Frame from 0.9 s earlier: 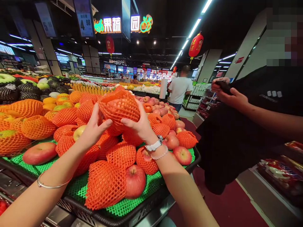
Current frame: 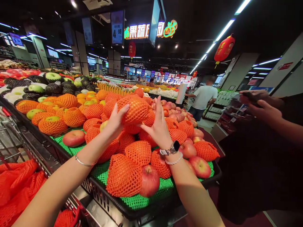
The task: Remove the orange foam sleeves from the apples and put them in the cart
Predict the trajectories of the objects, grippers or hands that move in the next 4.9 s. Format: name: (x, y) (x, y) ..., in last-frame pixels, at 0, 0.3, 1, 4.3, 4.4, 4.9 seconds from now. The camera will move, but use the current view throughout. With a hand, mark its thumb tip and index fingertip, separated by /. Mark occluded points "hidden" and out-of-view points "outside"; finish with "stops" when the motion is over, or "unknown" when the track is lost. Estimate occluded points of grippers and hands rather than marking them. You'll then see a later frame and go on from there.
apple in orange foam sleeve: (133, 109) (110, 85) (136, 101) hidden hidden hidden
orange foam net sleeve: hidden hidden hidden (153, 87) (147, 96) (138, 111)
left hand: (128, 104)/(126, 101) (117, 88)/(103, 71) (138, 109)/(133, 98) (134, 87)/(138, 91) (137, 101)/(139, 99) (128, 113)/(131, 109)
right hand: (139, 123)/(158, 96) (164, 109)/(176, 92) (159, 112)/(159, 104) (170, 100)/(165, 89) (163, 102)/(159, 96) (152, 112)/(156, 111)

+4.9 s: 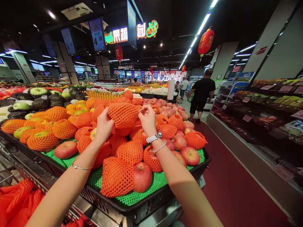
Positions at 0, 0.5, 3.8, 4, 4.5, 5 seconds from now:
orange foam net sleeve: (124, 114) (116, 113) (123, 120) (125, 123) (124, 122) (126, 124)
red apple: hidden hidden (141, 110) (139, 116) (133, 117) (129, 123)
left hand: (115, 118)/(117, 113) (112, 114)/(113, 110) (126, 129)/(126, 127) (129, 129)/(130, 128) (130, 129)/(129, 127) (132, 130)/(131, 130)
right hand: (137, 113)/(141, 111) (130, 117)/(130, 113) (143, 107)/(146, 103) (136, 114)/(141, 107) (134, 116)/(130, 109) (136, 115)/(142, 118)

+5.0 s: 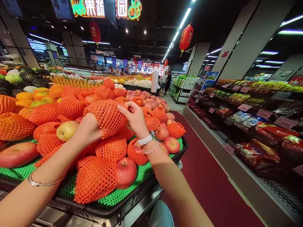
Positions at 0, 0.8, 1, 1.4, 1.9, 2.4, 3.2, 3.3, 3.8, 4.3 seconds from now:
orange foam net sleeve: (106, 117) (90, 107) (100, 112) (122, 103) (104, 113) (113, 119) (112, 115) (107, 112) (111, 117) (106, 112)
red apple: (109, 116) (91, 107) (101, 112) (122, 103) (104, 110) (113, 119) (112, 115) (108, 113) (111, 117) (106, 112)
left hand: (113, 125)/(112, 124) (102, 120)/(97, 120) (109, 126)/(106, 129) (107, 117)/(108, 121) (102, 136)/(99, 93) (119, 130)/(109, 103) (120, 122)/(104, 99) (119, 121)/(106, 100) (115, 117)/(111, 103) (115, 121)/(89, 93)
right hand: (117, 107)/(125, 110) (114, 110)/(108, 106) (106, 115)/(106, 104) (125, 103)/(131, 96) (100, 131)/(112, 96) (120, 111)/(120, 104) (126, 109)/(124, 91) (115, 114)/(111, 96) (121, 110)/(117, 94) (129, 109)/(126, 96)

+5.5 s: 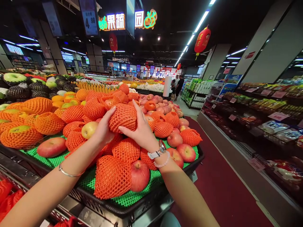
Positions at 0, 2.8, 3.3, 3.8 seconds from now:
orange foam net sleeve: (123, 119) (120, 130) (118, 130) (124, 123)
red apple: (123, 119) (120, 130) (118, 130) (124, 123)
left hand: (117, 107)/(125, 105) (116, 122)/(119, 118) unknown
right hand: (118, 129)/(132, 100) (125, 129)/(113, 119) (120, 125)/(112, 116) (118, 137)/(122, 108)

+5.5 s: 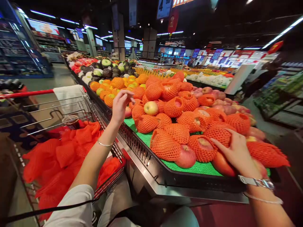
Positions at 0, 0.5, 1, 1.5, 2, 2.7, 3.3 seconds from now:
orange foam net sleeve: (220, 135) (223, 132) (228, 128) stops
red apple: (220, 135) (223, 132) (228, 128) stops
orange foam net sleeve: hidden hidden (97, 136) (194, 90) (186, 97) (191, 97) (188, 93)
left hand: (127, 94)/(132, 95) (95, 146)/(93, 144) (107, 130)/(103, 132) (189, 77)/(193, 73) (178, 87)/(183, 88) (196, 98)/(194, 95) (195, 103)/(189, 94)

